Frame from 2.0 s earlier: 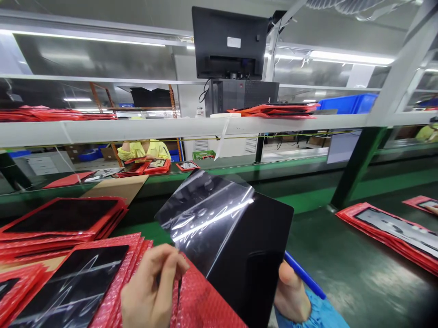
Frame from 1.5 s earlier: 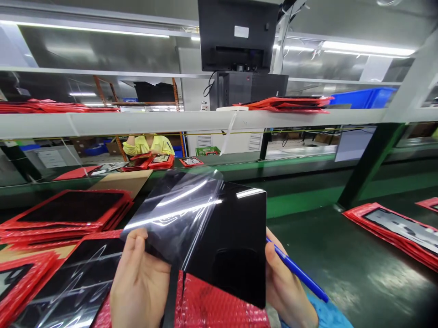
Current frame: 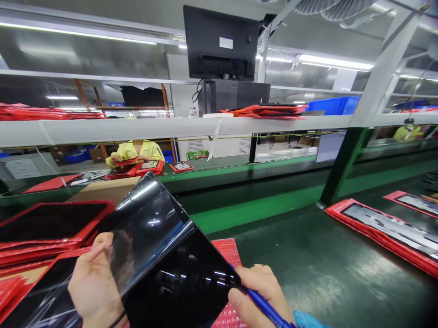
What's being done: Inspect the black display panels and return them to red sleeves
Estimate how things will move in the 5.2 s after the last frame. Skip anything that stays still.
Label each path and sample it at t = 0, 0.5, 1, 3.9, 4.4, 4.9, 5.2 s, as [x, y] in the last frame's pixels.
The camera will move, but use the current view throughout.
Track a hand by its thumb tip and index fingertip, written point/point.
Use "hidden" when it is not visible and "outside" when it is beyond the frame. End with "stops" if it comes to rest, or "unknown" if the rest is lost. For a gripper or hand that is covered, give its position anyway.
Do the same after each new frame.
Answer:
black display panel with clear film: [171, 264] [171, 269] [183, 266] [224, 280] [230, 275] [224, 282] [221, 285]
blue pen: [268, 310] [287, 300] [277, 290] [311, 263] [285, 246] [277, 237] [276, 231]
left hand: [110, 236]/[107, 248] [121, 239]/[114, 249] [137, 243]/[129, 251] unknown
right hand: [228, 292]/[231, 318] [227, 280]/[240, 313] [227, 274]/[221, 275] [276, 252]/[292, 254] [258, 226]/[265, 222] [248, 223]/[256, 221] [250, 220]/[257, 215]

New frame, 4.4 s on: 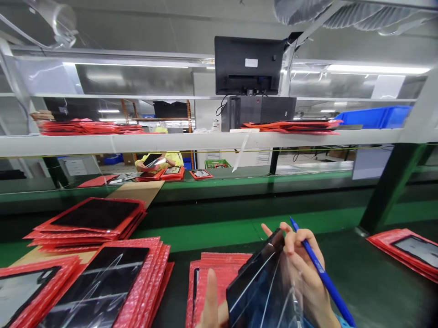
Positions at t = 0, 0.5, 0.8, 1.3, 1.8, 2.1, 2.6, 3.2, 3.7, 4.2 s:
black display panel with clear film: [259, 292] [251, 295] [245, 294] [248, 297] [256, 307] [251, 297] [248, 297] [249, 304] [256, 314] outside
blue pen: [322, 272] [310, 260] [309, 254] [313, 258] [310, 257] [309, 257] [312, 258] [316, 258] [295, 259] [312, 296]
right hand: [289, 245]/[297, 242] [276, 241]/[285, 239] [278, 238]/[286, 233] [275, 239]/[284, 232] [272, 240]/[281, 234] [271, 240]/[277, 232] [273, 240]/[282, 233] [276, 237]/[283, 230] [269, 241]/[273, 231] [290, 287]/[284, 281]

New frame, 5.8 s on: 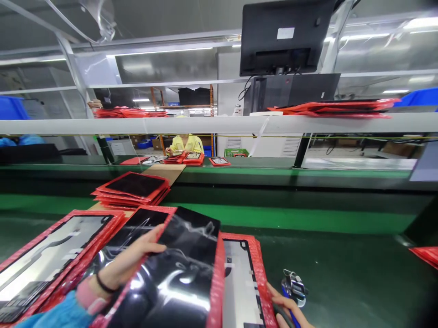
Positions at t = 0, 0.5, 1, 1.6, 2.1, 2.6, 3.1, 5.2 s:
black display panel with clear film: [174, 272] [161, 219] stops
black display panel with clear film: [240, 284] [240, 284] [240, 284] [247, 284] [251, 263] [259, 231] [247, 216] [277, 209]
red bubble-wrap sleeve: [178, 275] [139, 250] stops
blue pen: hidden [290, 318] [278, 325] [285, 317] [343, 322] [324, 276] [317, 258] [347, 286]
left hand: [168, 245]/[172, 226] [119, 226]/[122, 221] [200, 297]/[201, 283] [221, 277]/[220, 268] [223, 245]/[217, 227] [218, 215]/[206, 195] [217, 214]/[205, 196] [214, 210]/[214, 212]

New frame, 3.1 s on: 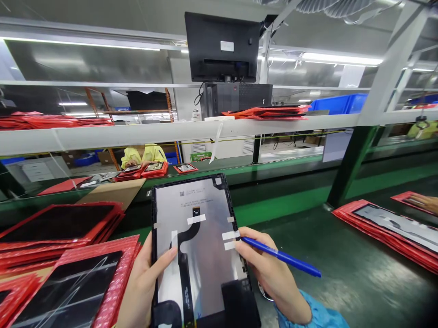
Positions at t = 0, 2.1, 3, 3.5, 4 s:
black display panel with clear film: [200, 255] hidden hidden [171, 274] [180, 280]
blue pen: [281, 256] [308, 283] [280, 309] [305, 308] [275, 303]
left hand: [178, 240]/[164, 218] [174, 237]/[175, 237] unknown
right hand: [235, 241]/[234, 238] [280, 276]/[265, 274] [233, 297]/[228, 264] [239, 280]/[234, 291] [230, 293]/[216, 253]

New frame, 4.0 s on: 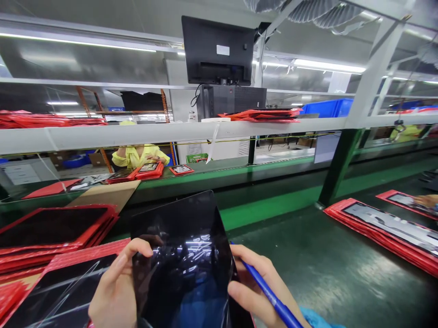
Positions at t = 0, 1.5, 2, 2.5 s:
black display panel with clear film: [185, 266] [213, 280] [226, 262] [223, 272]
blue pen: [270, 293] [297, 270] [280, 247] [282, 251]
right hand: [228, 287]/[214, 249] [262, 258]/[278, 260] [252, 228]/[259, 219] [251, 229]/[257, 222]

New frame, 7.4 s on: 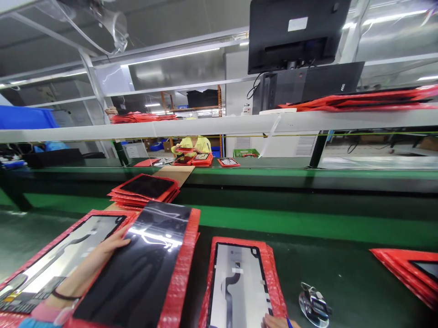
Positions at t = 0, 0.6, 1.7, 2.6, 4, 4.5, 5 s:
black display panel with clear film: [140, 264] [128, 256] stops
black display panel with clear film: [238, 287] [238, 287] [247, 303] [246, 237] [319, 213] [297, 204] [240, 207]
red bubble-wrap sleeve: [147, 268] [132, 258] stops
blue pen: hidden outside outside outside [386, 298] [345, 286] [329, 293]
left hand: [132, 232]/[140, 224] [168, 252]/[168, 239] [236, 288]/[235, 267] [226, 236]/[226, 231] unknown

